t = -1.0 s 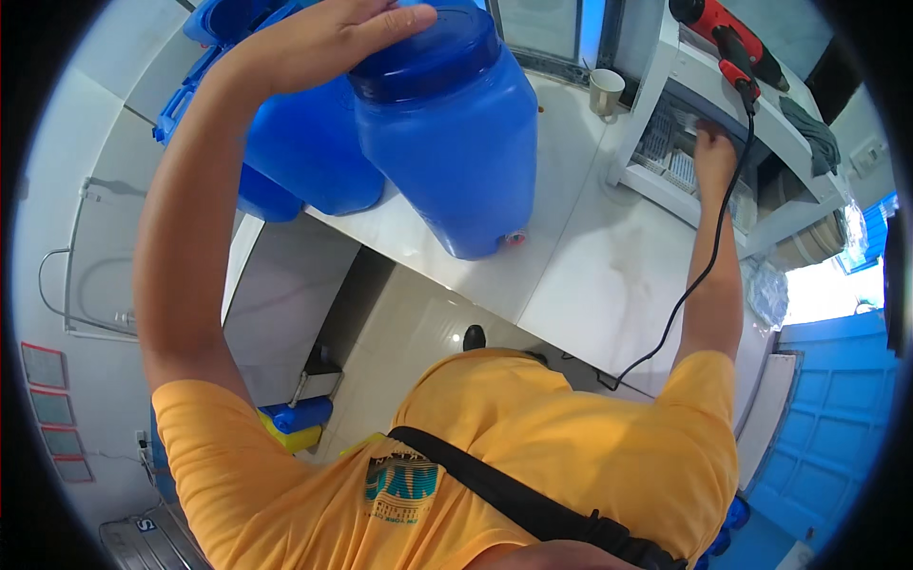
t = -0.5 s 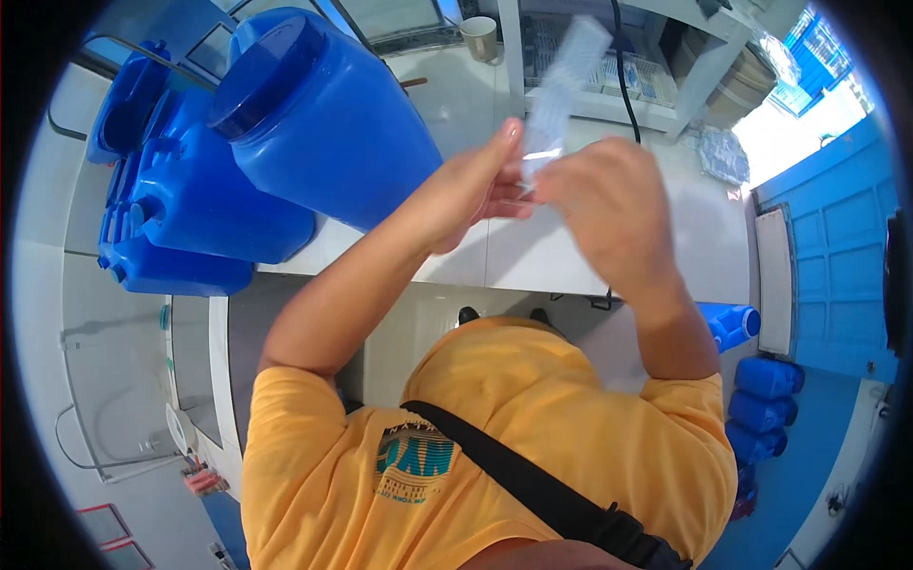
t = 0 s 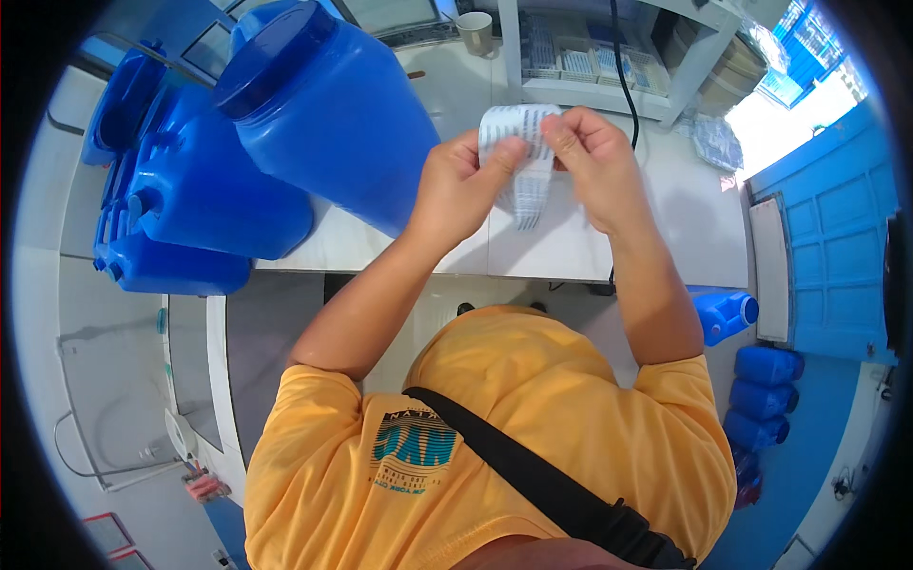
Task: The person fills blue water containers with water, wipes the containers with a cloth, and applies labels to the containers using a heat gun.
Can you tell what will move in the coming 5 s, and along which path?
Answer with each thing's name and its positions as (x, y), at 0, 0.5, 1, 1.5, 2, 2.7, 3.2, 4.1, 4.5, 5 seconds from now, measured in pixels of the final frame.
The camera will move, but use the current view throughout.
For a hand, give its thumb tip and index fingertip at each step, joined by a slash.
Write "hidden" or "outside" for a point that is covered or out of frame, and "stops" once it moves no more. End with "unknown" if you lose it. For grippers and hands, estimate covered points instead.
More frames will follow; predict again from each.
printed plastic shrink seal band: (522, 154) (276, 91) (270, 84) (271, 66) (273, 91) (292, 83) (272, 90) (273, 80) stops
red and black heat gun: outside outside outside outside outside outside (718, 4) (607, 129) (592, 126) (588, 122)
left hand: (519, 149)/(527, 150) (226, 138)/(225, 107) (221, 59)/(218, 45) (184, 67)/(222, 36) (223, 125)/(161, 72) (293, 77)/outside (279, 106)/outside (319, 19)/outside outside outside
right hand: (546, 126)/(540, 134) outside/(382, 15) (276, 29)/outside outside/(314, 6) outside outside (708, 98)/(688, 17) (620, 223)/(599, 196) (611, 240)/(594, 186) (610, 230)/(600, 163)

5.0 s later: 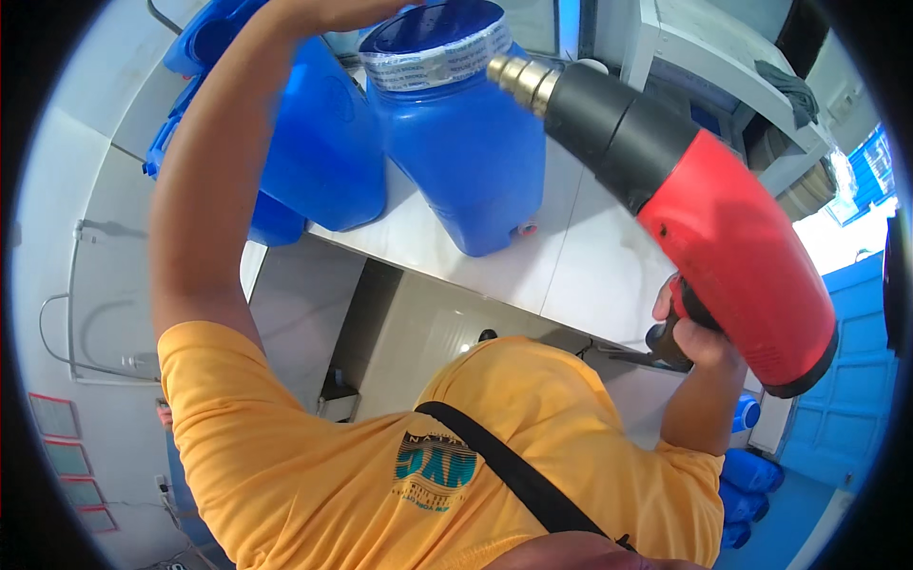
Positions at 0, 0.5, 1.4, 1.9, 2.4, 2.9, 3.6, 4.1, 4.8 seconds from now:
red and black heat gun: (690, 214) (689, 212) (704, 196) (749, 264) (789, 124) (721, 15) (656, 3) stops
left hand: outside outside outside/(524, 21) (400, 131)/outside (391, 128)/outside (455, 106)/outside (499, 72)/outside (428, 114)/outside (414, 116)/outside
right hand: (682, 316)/(688, 253) (672, 314)/(677, 268) (706, 305)/(704, 224) (729, 340)/(733, 290) (798, 203)/(773, 146) (735, 50)/(739, 31) outside outside/(475, 25) (485, 3)/(463, 8)

